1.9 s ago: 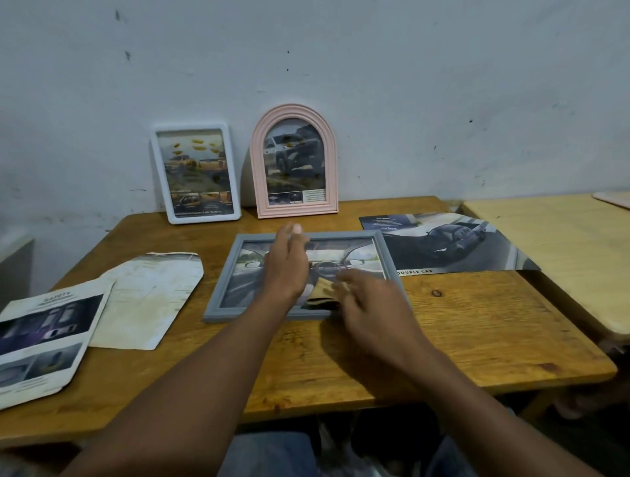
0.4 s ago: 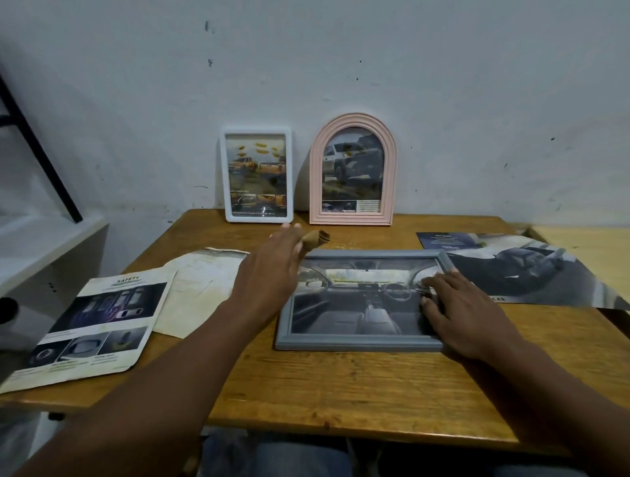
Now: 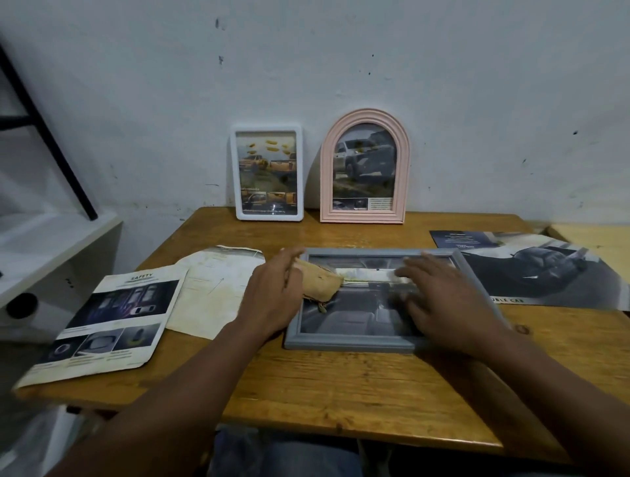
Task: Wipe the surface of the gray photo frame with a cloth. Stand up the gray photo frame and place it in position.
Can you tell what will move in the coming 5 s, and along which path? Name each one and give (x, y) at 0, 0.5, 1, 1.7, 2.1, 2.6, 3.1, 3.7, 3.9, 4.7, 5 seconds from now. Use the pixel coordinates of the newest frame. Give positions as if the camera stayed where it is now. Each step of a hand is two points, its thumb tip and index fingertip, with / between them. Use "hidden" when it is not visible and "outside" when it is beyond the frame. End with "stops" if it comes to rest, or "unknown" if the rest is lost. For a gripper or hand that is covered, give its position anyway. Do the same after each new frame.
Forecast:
gray rectangular photo frame: (386, 296) (386, 294) (397, 298) (393, 304) (391, 302) (393, 301) (396, 303) (436, 158) (485, 144) (483, 171) (481, 169)
tan cloth: (317, 282) (300, 255) (311, 247) (455, 261) (464, 297) (565, 297) (546, 352) stops
left hand: (295, 263)/(303, 246) (290, 273)/(267, 241) (300, 283)/(287, 235) (323, 276)/(315, 240) (324, 275)/(314, 242) (332, 278)/(324, 244) (329, 274)/(311, 257) (394, 173)/(378, 162) (443, 172)/(418, 152) (463, 182)/(442, 164) (459, 185)/(438, 164)
right hand: (403, 295)/(392, 268) (308, 271)/(286, 258) (320, 275)/(301, 252) (471, 274)/(466, 276) (487, 317)/(481, 312) (575, 295)/(564, 292) (468, 293)/(494, 300) (523, 182)/(544, 149) (560, 185)/(576, 156) (533, 193)/(542, 177) (529, 194)/(535, 177)

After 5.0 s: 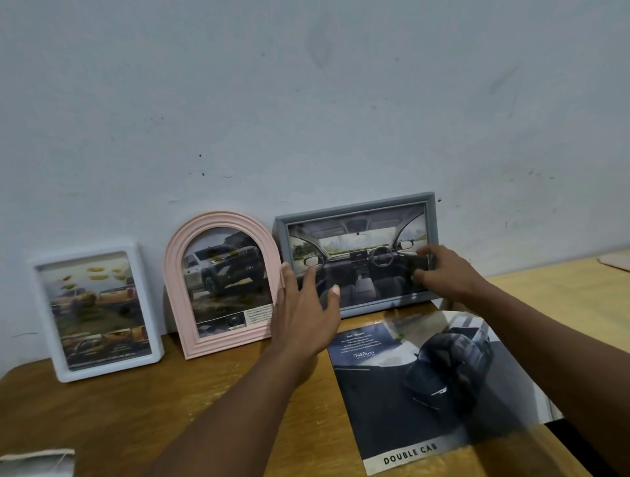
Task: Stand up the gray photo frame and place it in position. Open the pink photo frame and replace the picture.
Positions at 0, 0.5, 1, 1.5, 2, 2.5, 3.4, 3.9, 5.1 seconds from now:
pink arched photo frame: (224, 283) (224, 283) (216, 284) (213, 283) (204, 284) (164, 343) outside outside outside
arched white-truck picture with printed back: (226, 281) (226, 281) (222, 283) (223, 281) (220, 281) (200, 321) hidden hidden hidden
left hand: (335, 286)/(312, 260) (256, 292)/(227, 261) (197, 313)/(161, 284) (201, 312)/(159, 282) (199, 312)/(154, 278) (159, 338)/(138, 313) (147, 334)/(185, 339) (174, 423)/(177, 400) (199, 434)/(173, 383)
right hand: (414, 276)/(415, 254) (338, 283)/(335, 261) (257, 283)/(266, 247) (251, 277)/(259, 236) (243, 273)/(253, 230) (239, 296)/(239, 236) (197, 357)/(218, 320) (248, 439)/(262, 397) (205, 376)/(233, 361)

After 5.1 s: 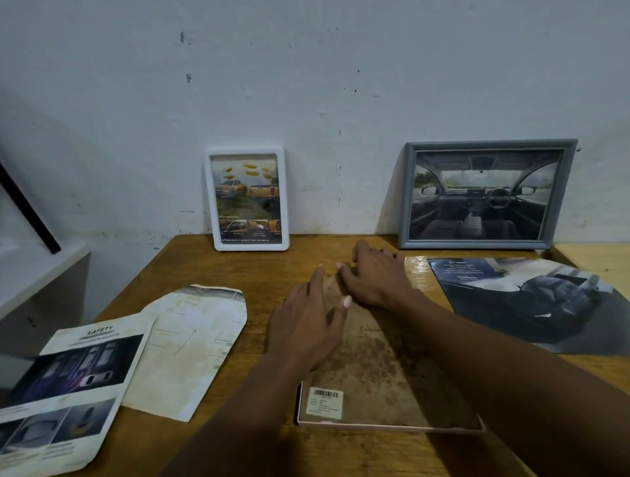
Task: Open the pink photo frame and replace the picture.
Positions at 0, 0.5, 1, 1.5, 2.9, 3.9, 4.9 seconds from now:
pink arched photo frame: (379, 349) (365, 327) (317, 307) stops
brown arched backing board: (379, 349) (362, 310) (360, 261) (482, 281) (440, 309) stops
arched white-truck picture with printed back: hidden hidden hidden (326, 289) (322, 292) (316, 279) (591, 313)
left hand: (347, 293)/(320, 259) (335, 264)/(306, 228) (331, 219)/(310, 190) (433, 263)/(404, 215) (303, 284)/(282, 265) (300, 281)/(280, 260) (566, 335)/(538, 317)
right hand: (338, 262)/(354, 259) (340, 216)/(351, 205) (396, 214)/(408, 197) (502, 224)/(496, 208) (341, 281)/(361, 258) (340, 254)/(343, 225) (596, 281)/(579, 263)

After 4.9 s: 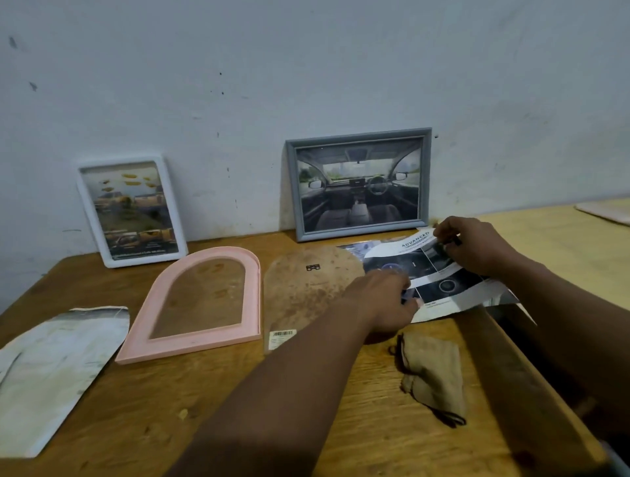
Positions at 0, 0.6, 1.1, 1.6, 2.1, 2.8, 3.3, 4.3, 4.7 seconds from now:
arched white-truck picture with printed back: (433, 277) (423, 282) (419, 276) stops
arched dark-truck picture with blank back: (54, 374) (54, 374) (54, 374) (43, 376) (10, 370) (179, 308) (166, 307) (154, 315) (154, 315)
left hand: (418, 300)/(404, 288) (371, 284)/(363, 260) (105, 330)/(87, 295) (61, 362)/(43, 340) (64, 354)/(51, 333) (171, 314)/(164, 292) (169, 319)/(163, 293) (287, 305)/(286, 282) (288, 304)/(286, 284)
right hand: (448, 249)/(436, 235) (397, 250)/(395, 232) (150, 309)/(150, 281) (78, 352)/(98, 304) (73, 328)/(57, 290) (233, 269)/(230, 244) (226, 273)/(222, 270) (338, 280)/(366, 258) (338, 261)/(359, 245)

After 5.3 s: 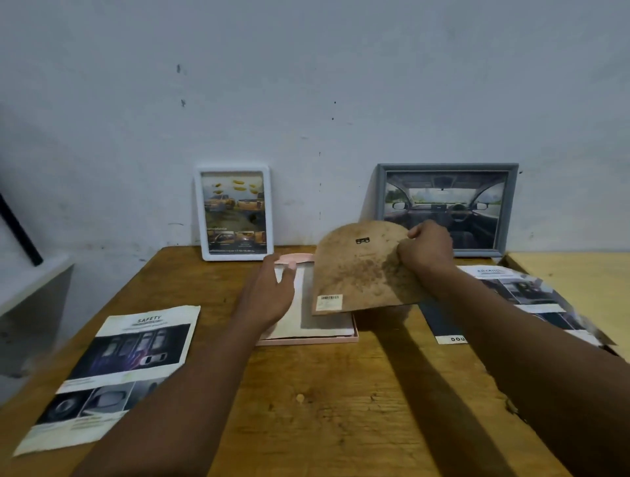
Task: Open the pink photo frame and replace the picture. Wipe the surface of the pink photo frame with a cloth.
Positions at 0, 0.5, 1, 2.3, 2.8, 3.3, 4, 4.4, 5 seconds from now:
tan cloth: (513, 406) (513, 406) (513, 406) (513, 406) (513, 406) (513, 406) (513, 406) (513, 406) (553, 420)
pink arched photo frame: (307, 303) (299, 305) (297, 302) (301, 301) (312, 299) (430, 286) (343, 310) (354, 316) (346, 320)
brown arched backing board: (366, 268) (305, 298) (304, 300) (306, 302) (315, 299) (420, 287) hidden hidden hidden
arched dark-truck picture with blank back: (301, 310) hidden hidden hidden hidden hidden (340, 303) (355, 311) (349, 314)
left hand: (290, 262)/(280, 251) (271, 289)/(262, 278) (274, 279)/(264, 271) (288, 283)/(271, 269) (297, 283)/(284, 263) (406, 258)/(398, 254) (308, 264)/(291, 261) (338, 300)/(318, 272) (461, 358)/(444, 314)
right hand: (406, 243)/(409, 234) (328, 282)/(340, 267) (314, 277)/(321, 260) (323, 268)/(338, 265) (347, 264)/(353, 264) (456, 204)/(444, 209) (373, 297)/(381, 283) (376, 301)/(384, 283) (494, 349)/(497, 330)

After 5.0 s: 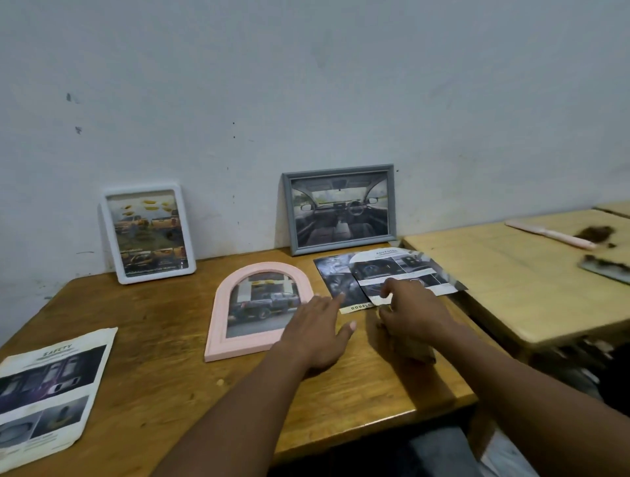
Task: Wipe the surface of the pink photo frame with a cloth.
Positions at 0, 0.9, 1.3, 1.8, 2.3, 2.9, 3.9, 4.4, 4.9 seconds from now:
tan cloth: (411, 346) (286, 271) (244, 288) (277, 291) (248, 305) (249, 319) (297, 320) (288, 280) (307, 318)
left hand: (354, 320)/(343, 289) (238, 293)/(230, 266) (231, 295)/(220, 261) (229, 291)/(216, 269) (224, 288)/(216, 275) (225, 285)/(215, 275) (230, 291)/(223, 278) (276, 302)/(264, 275) (255, 296)/(252, 275)
right hand: (378, 307)/(381, 293) (280, 267)/(277, 248) (246, 289)/(236, 273) (276, 289)/(272, 265) (250, 303)/(238, 289) (241, 322)/(234, 301) (299, 320)/(288, 312) (291, 273)/(285, 264) (312, 319)/(308, 307)

